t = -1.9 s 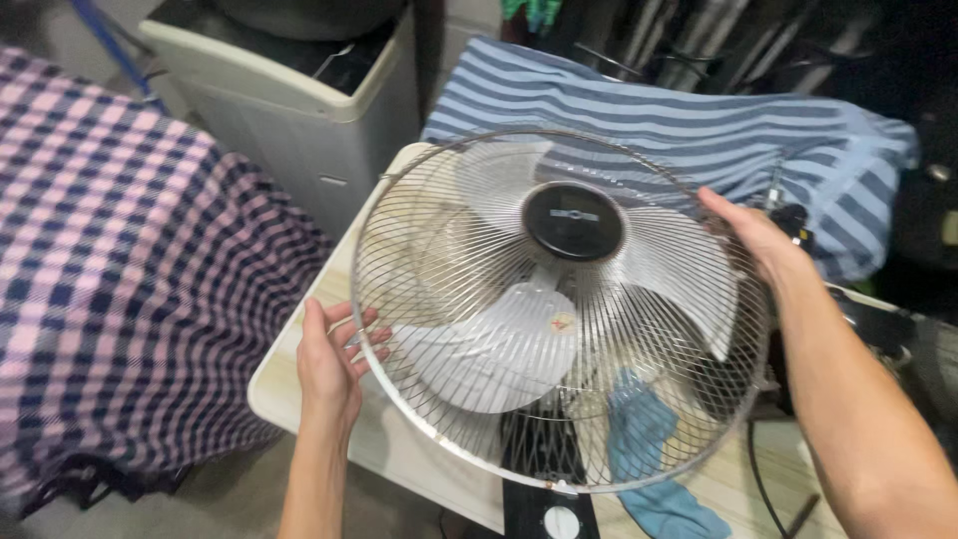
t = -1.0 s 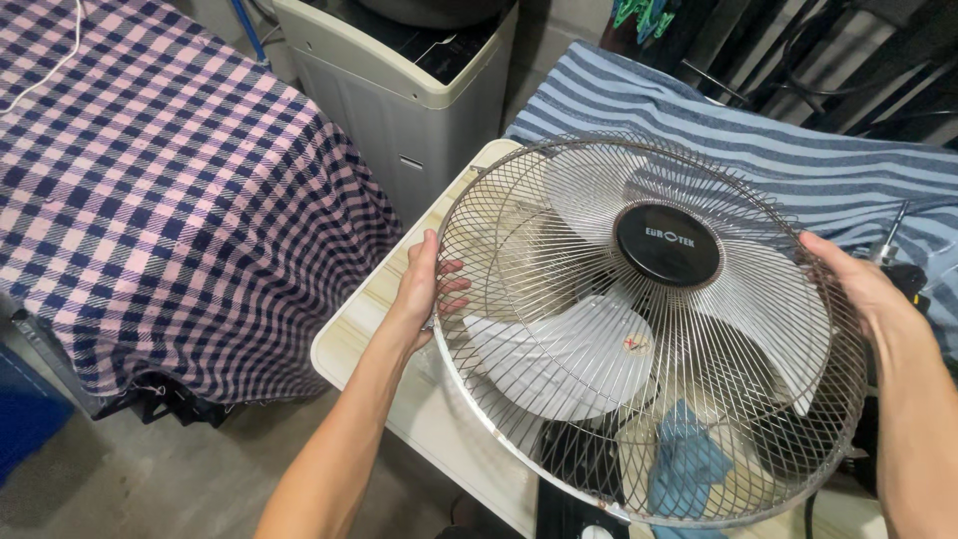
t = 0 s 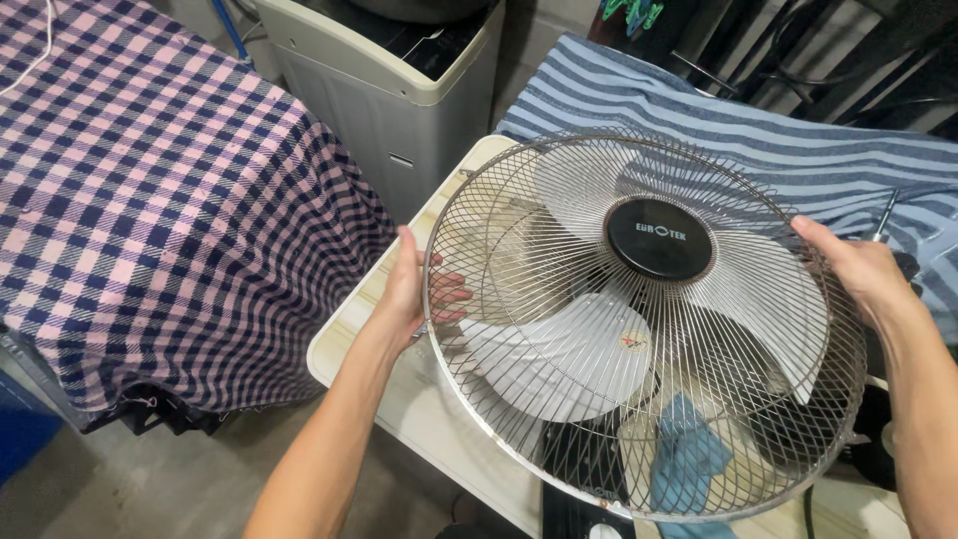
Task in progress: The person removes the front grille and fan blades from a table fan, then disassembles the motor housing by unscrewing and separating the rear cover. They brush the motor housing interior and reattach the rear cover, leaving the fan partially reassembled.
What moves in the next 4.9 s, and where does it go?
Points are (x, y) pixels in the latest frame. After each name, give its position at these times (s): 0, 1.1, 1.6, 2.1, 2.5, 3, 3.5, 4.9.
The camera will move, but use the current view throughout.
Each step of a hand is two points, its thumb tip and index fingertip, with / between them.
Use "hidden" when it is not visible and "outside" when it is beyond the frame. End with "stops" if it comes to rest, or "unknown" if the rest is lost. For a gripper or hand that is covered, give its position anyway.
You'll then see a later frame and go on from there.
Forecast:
Eurotek fan with chrome grille: (644, 326) (646, 328) (634, 331) (630, 337) (625, 341) (605, 331) (601, 328) (621, 332)
left hand: (401, 228)/(446, 259) (423, 247)/(426, 253) (451, 164)/(464, 181) (456, 182)/(464, 184) (454, 186)/(462, 189) (440, 193)/(452, 195) (438, 204)/(453, 202) (446, 318)/(418, 289)
right hand: (802, 230)/(816, 264) (796, 225)/(802, 257) (789, 229)/(793, 247) (782, 237)/(790, 257) (787, 236)/(792, 261) (882, 282)/(838, 280) (917, 339)/(860, 304) (857, 315)/(806, 307)

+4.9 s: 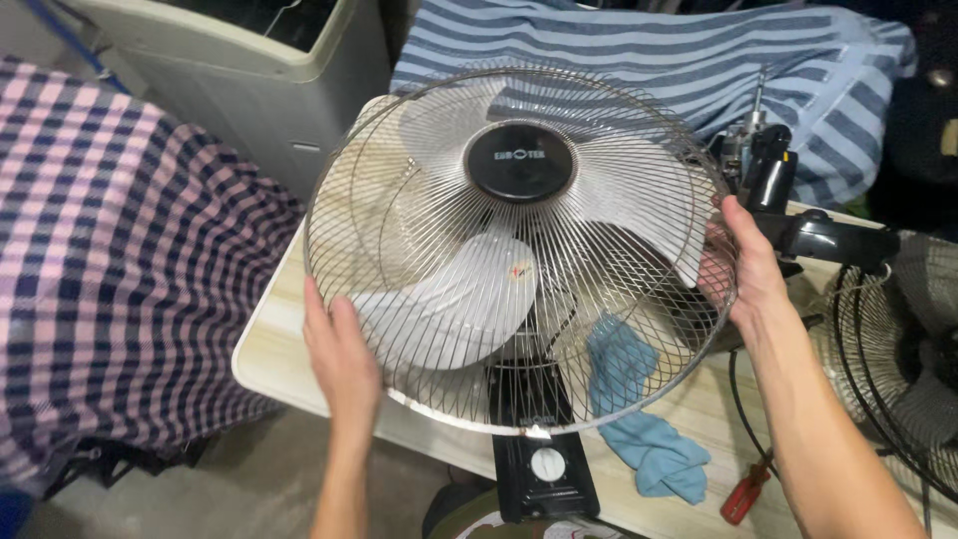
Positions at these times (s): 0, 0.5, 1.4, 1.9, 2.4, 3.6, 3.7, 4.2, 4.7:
left hand: (340, 299)/(311, 277) (511, 368)/(456, 339) (529, 439)/(480, 377) (302, 292)/(282, 277) (316, 235)/(328, 231) (331, 217)/(325, 212) (331, 218)/(326, 214) (286, 173)/(317, 184) (319, 137)/(346, 188)
right hand: (733, 199)/(694, 203) (712, 200)/(689, 199) (703, 200)/(659, 202) (726, 130)/(699, 143) (696, 112)/(680, 136) (667, 134)/(674, 165) (671, 135)/(678, 165) (667, 89)/(654, 147) (646, 105)/(625, 140)

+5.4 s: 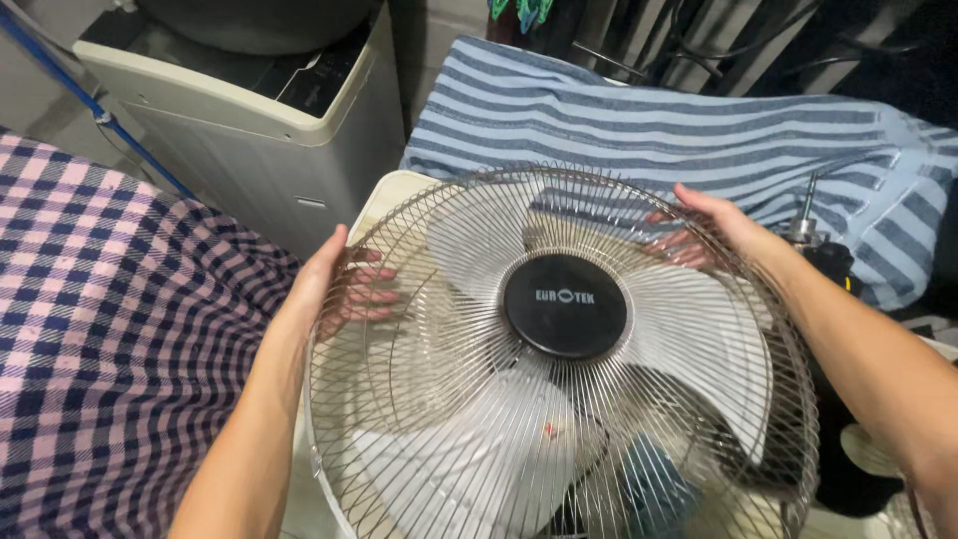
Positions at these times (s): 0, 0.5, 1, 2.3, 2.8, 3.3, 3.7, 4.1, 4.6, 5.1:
Eurotek fan with chrome grille: (560, 374) (553, 392) (560, 381) (519, 359) (518, 364) (496, 344) (453, 312) (389, 290) stops
white-handled brush: hidden hidden hidden hidden hidden hidden (336, 426) (293, 440) (408, 479) (648, 463)
left hand: (340, 226)/(383, 258) (423, 447)/(421, 446) (523, 446)/(546, 414) (502, 344)/(497, 338) (462, 340)/(458, 332) (371, 412)/(358, 403) (311, 485)/(301, 479) (252, 508)/(259, 501) outside outside
right hand: (679, 182)/(646, 224) (805, 273)/(775, 252) outside outside/(546, 505) outside/(544, 501) (455, 499)/(460, 472) (406, 458)/(422, 433) (393, 445)/(401, 431) (489, 495)/(491, 471) outside

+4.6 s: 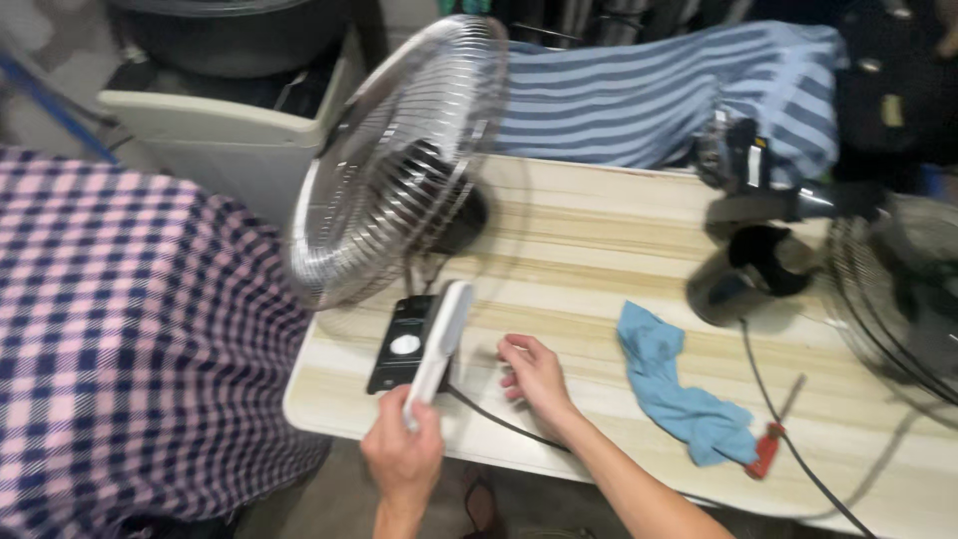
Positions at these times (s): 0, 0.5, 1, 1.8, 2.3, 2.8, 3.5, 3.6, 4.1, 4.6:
white-handled brush: (439, 350) (630, 316) (624, 334) (624, 334) (624, 334) (624, 334) (624, 334) (624, 334) (619, 347) (502, 311)
blue cloth: (677, 392) (677, 392) (677, 392) (677, 392) (677, 392) (677, 392) (677, 392) (677, 392) (560, 413) (482, 394)
red-handled screwdriver: (774, 431) (774, 431) (771, 422) (736, 516) (585, 525) (556, 476) (595, 412) (607, 399) (647, 371) (657, 362)
black power cord with white plug: (801, 464) (801, 464) (804, 488) (759, 530) (607, 516) (389, 454) (392, 445) stops
left hand: (415, 400)/(409, 387) (653, 373)/(643, 353) (732, 474)/(718, 436) (695, 461)/(694, 467) (594, 504)/(606, 521) (342, 450)/(331, 463) (539, 452)/(525, 415) (549, 435)/(535, 400) (666, 376)/(643, 342) (539, 330)/(517, 298)
right hand: (505, 347)/(504, 341) (786, 448)/(813, 436) (762, 444)/(787, 442) outside/(724, 531) outside (548, 512)/(543, 505) (583, 433)/(586, 421) (597, 417)/(600, 405) (651, 388)/(665, 369) (673, 386)/(681, 362)

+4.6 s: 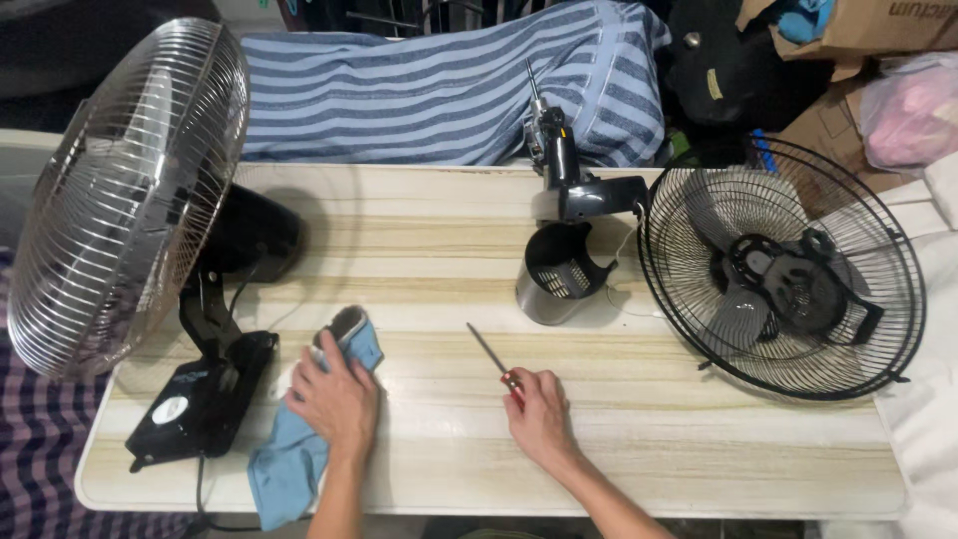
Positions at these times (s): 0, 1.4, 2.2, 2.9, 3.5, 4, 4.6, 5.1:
white-handled brush: (335, 340) (284, 344) stops
blue cloth: (302, 437) (303, 413) stops
red-handled screwdriver: (503, 371) (367, 336) stops
black cup-shaped motor housing: (561, 273) (366, 256) (363, 245) stops
black Dowell fan base with exposed motor: (578, 187) (578, 187) (565, 252) (584, 354) (615, 397) (601, 399) stops
round black motor cover with handle: (816, 296) (816, 296) (816, 296) (816, 296) (816, 296) (810, 295) (805, 290) (533, 454)
left hand: (363, 360)/(333, 330) (367, 296)/(353, 277) (423, 293)/(422, 272) (604, 313)/(560, 295) (626, 377)/(581, 340) (568, 387)/(545, 373) (517, 392)/(510, 389) (479, 463)/(480, 438)
right hand: (508, 397)/(515, 371) (617, 203)/(621, 225) (576, 314)/(572, 304) (625, 476)/(617, 482) (650, 424)/(669, 397) (773, 323)/(784, 313) (775, 321)/(783, 318) (515, 531)/(522, 524)

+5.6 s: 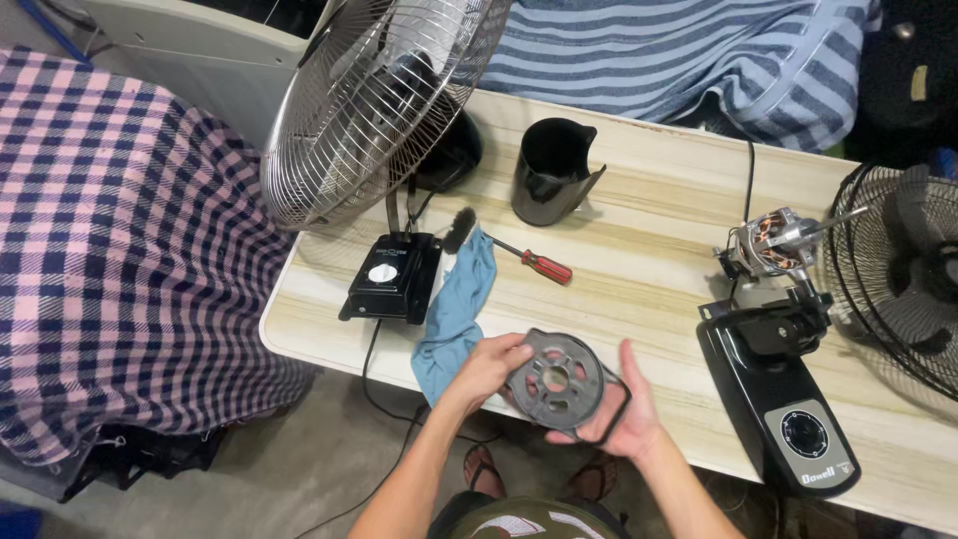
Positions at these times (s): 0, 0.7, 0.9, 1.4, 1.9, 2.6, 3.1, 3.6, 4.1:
white-handled brush: (454, 247) (444, 266) (444, 272) (458, 335) (556, 383) (575, 406) (574, 408) (594, 453) (465, 395)
round black motor cover with handle: (560, 382) (554, 376) (539, 370) (572, 361) (581, 361) (609, 394) (603, 378) (634, 362) (589, 357)
left hand: (527, 348)/(536, 345) (452, 293)/(436, 270) (450, 298)/(443, 291) (463, 368)/(447, 359) (578, 416)/(543, 390) (597, 445)/(562, 416) (598, 450)/(562, 422) (604, 508)/(579, 463) (514, 419)/(487, 417)
right hand: (628, 343)/(561, 361) (602, 360)/(545, 359) (586, 350)/(531, 353) (622, 335)/(572, 352) (634, 344)/(606, 352) (662, 375)/(610, 366) (650, 397)/(599, 372) (702, 348)/(622, 339) (620, 329)/(570, 334)

